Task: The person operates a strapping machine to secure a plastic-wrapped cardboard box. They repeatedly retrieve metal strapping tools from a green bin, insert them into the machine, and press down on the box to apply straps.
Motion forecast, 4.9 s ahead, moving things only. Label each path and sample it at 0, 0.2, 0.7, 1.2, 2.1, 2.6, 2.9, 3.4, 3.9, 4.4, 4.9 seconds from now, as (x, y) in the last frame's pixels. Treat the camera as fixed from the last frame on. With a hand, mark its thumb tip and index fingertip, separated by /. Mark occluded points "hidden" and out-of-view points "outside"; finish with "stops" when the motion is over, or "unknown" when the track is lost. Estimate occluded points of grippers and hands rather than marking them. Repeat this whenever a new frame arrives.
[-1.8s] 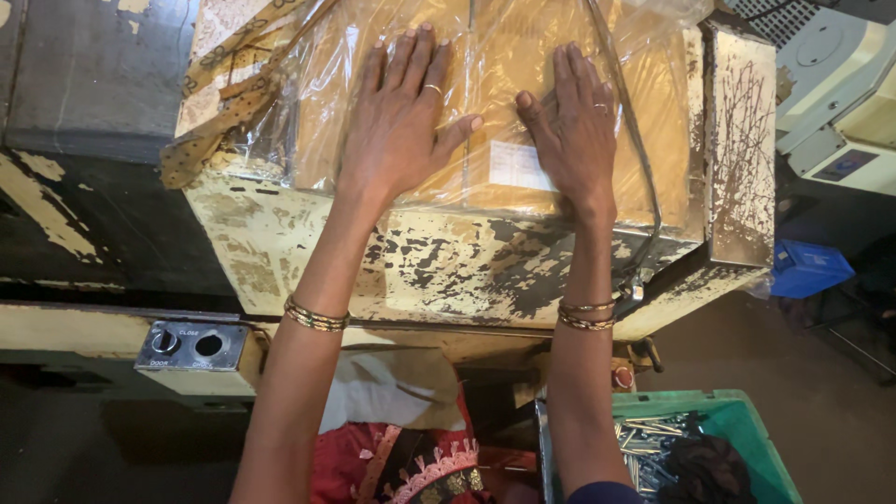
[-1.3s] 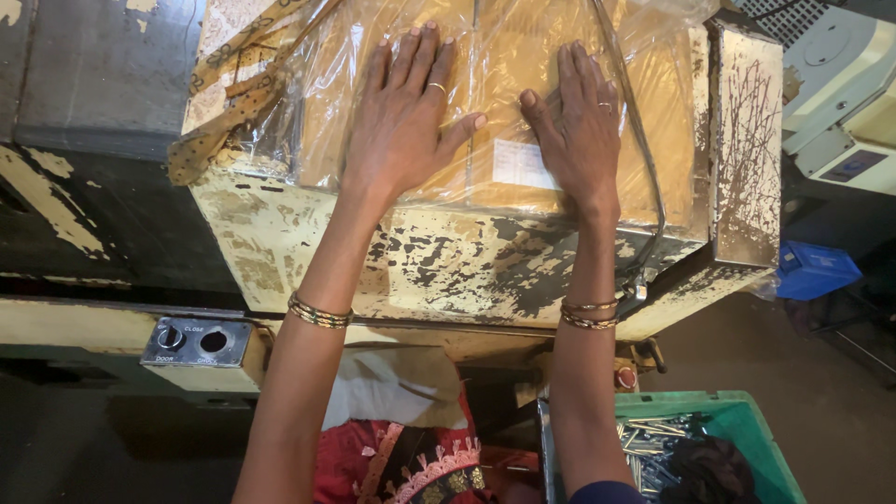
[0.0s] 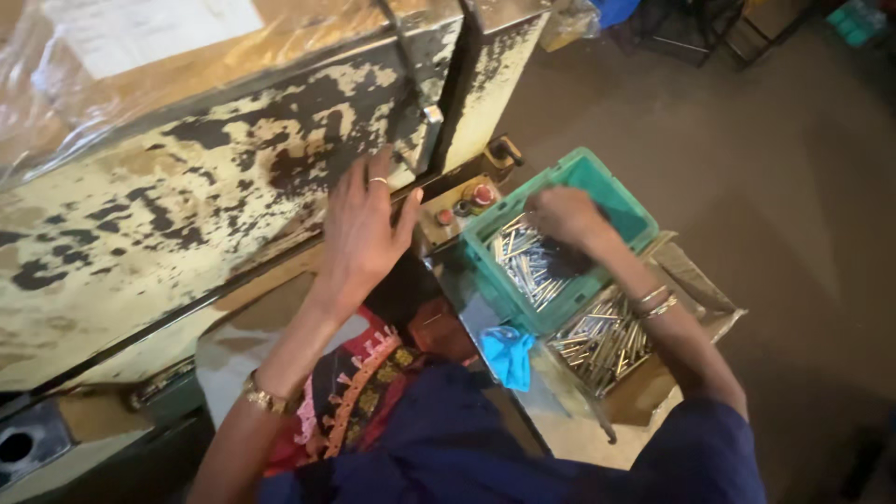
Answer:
sliding machine door with plastic-covered cardboard: (154, 119) (154, 119) (122, 61) outside outside outside outside outside outside outside hidden
thin metal pin: hidden hidden hidden hidden (286, 260) (58, 166) (85, 24) outside outside (49, 1) outside
dark rag: (563, 252) (552, 267) stops
left hand: (415, 190)/(386, 149) (435, 164)/(406, 135) (463, 99)/(465, 128) (282, 189)/(303, 230) outside outside outside outside outside outside outside
right hand: (529, 215)/(539, 214) (521, 247)/(524, 239) (528, 252)/(525, 241) (515, 259)/(515, 248) (305, 258)/(281, 235) (83, 140)/(71, 138) (68, 4)/outside outside outside outside outside

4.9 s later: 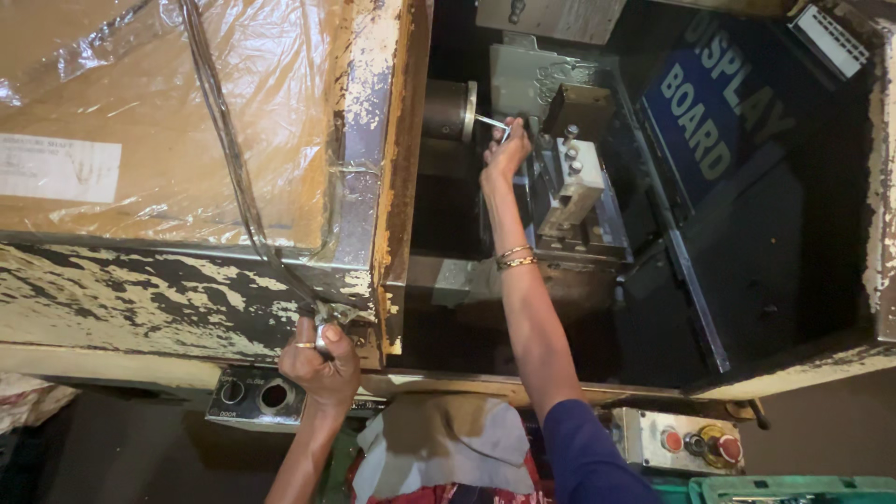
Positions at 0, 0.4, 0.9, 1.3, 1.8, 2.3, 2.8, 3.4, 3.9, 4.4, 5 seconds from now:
sliding machine door with plastic-covered cardboard: (119, 196) (118, 194) (107, 192) (61, 227) (111, 241) (111, 241) (111, 241) (111, 241) (385, 326) (521, 253) (607, 260)
thin metal pin: (491, 122) (480, 115) (483, 113) (482, 117) (488, 118) (494, 120) (489, 119) (513, 120) hidden hidden hidden
thin metal pin: (505, 136) (484, 126) (498, 136) (495, 139) (497, 141) (500, 142) (502, 144) (536, 194) hidden hidden outside
black rotary switch knob: (232, 392) (232, 392) (232, 392) (232, 392) (254, 390) (246, 381) (238, 385) hidden hidden hidden hidden
left hand: (326, 323)/(330, 340) (328, 322)/(329, 339) (332, 319)/(334, 335) (348, 313)/(338, 324) (278, 382)/(251, 372) (249, 386)/(247, 381) (245, 381)/(231, 378) (341, 361)/(343, 359) (356, 351)/(351, 358) (540, 363)/(526, 371) (746, 362)/(703, 369)
right hand: (520, 120)/(507, 122) (496, 107)/(481, 107) (488, 110)/(486, 112) (483, 128)/(488, 112) (487, 119)/(484, 111) (486, 135)/(490, 120) (483, 139)/(495, 114) (502, 189)/(514, 160) (699, 425)/(728, 423) (706, 418)/(724, 412) outside/(856, 451)

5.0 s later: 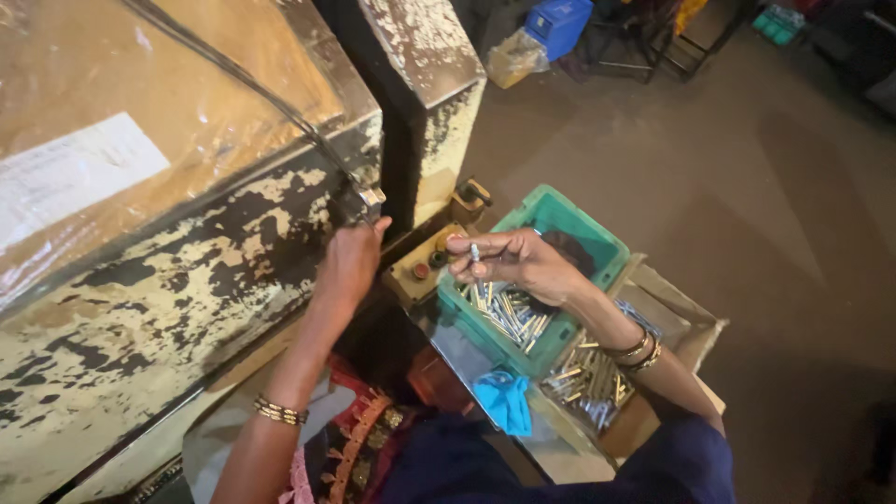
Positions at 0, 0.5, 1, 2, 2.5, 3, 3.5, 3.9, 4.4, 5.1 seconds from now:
sliding machine door with plastic-covered cardboard: (126, 217) (48, 179) stops
left hand: (385, 221)/(370, 245) (400, 255)/(386, 263) (33, 98)/outside outside outside outside outside outside outside outside
right hand: (475, 269)/(450, 243) (591, 258)/(593, 234) (154, 49)/outside (60, 45)/outside (63, 41)/outside (70, 44)/outside (72, 42)/outside (70, 41)/outside (68, 43)/outside (68, 43)/outside

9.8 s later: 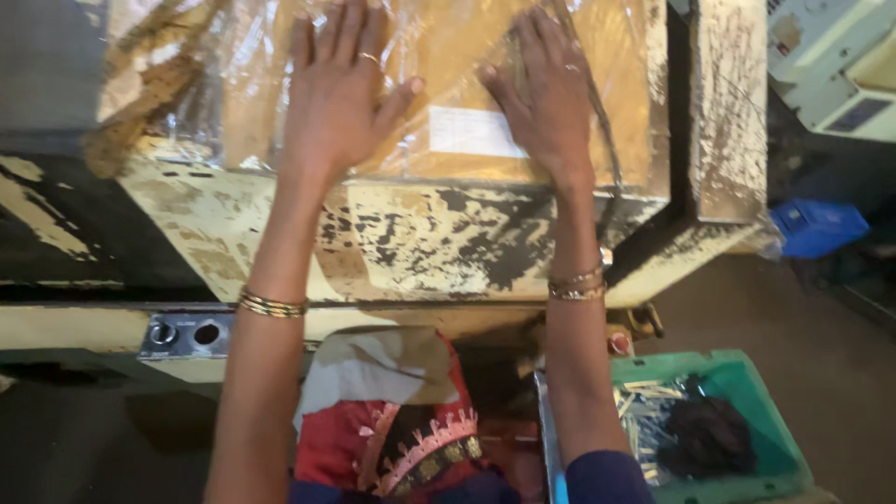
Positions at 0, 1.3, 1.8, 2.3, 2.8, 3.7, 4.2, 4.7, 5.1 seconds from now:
sliding machine door with plastic-covered cardboard: (399, 140) (476, 194) (410, 185) (276, 242) (141, 128) outside outside outside outside
thin metal pin: hidden hidden hidden (643, 385) (474, 285) (408, 87) (404, 88) (405, 87) (412, 88)
left hand: (416, 78)/(370, 8) (589, 248)/(589, 277) (489, 242)/(483, 280) (234, 252)/(244, 255) (208, 225)/(218, 239) (220, 253)/(229, 272) stops
right hand: (484, 70)/(524, 14) (620, 440)/(645, 435) (610, 434)/(618, 431) (634, 392)/(634, 374) (479, 275)/(458, 286) (398, 68)/(389, 66) (400, 66)/(393, 64) (399, 65)/(391, 62) (411, 62)/(404, 59)

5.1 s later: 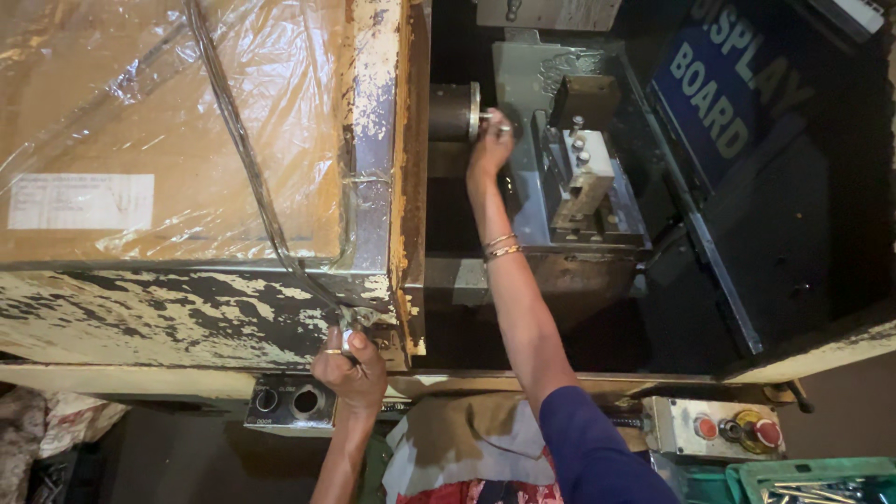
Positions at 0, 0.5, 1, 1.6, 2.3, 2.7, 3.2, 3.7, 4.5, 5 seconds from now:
sliding machine door with plastic-covered cardboard: (144, 217) (178, 215) (181, 209) (202, 210) (178, 209) (143, 276) (143, 276) (143, 276) (143, 276) hidden
thin metal pin: (489, 115) (501, 130) (499, 121) (499, 125) (508, 134) (500, 127) (503, 129) (500, 139) (535, 185) (776, 394)
thin metal pin: (504, 130) (491, 118) (488, 116) (495, 113) (489, 115) (488, 110) (488, 115) (489, 120) (505, 118) hidden
left hand: (354, 329)/(357, 340) (349, 330)/(354, 340) (351, 328)/(357, 340) (351, 327)/(356, 334) (354, 325)/(359, 341) (381, 334)/(366, 327) (280, 380)/(270, 381) (269, 382)/(267, 401) (357, 361)/(344, 371) unknown
right hand: (503, 106)/(495, 104) (517, 113)/(500, 111) (509, 107)/(497, 108) (507, 101)/(495, 92) (500, 111)/(498, 112) (493, 125)/(491, 111) (490, 127)/(487, 108) (489, 144)/(492, 113) (509, 190)/(516, 153) (730, 404)/(741, 395)

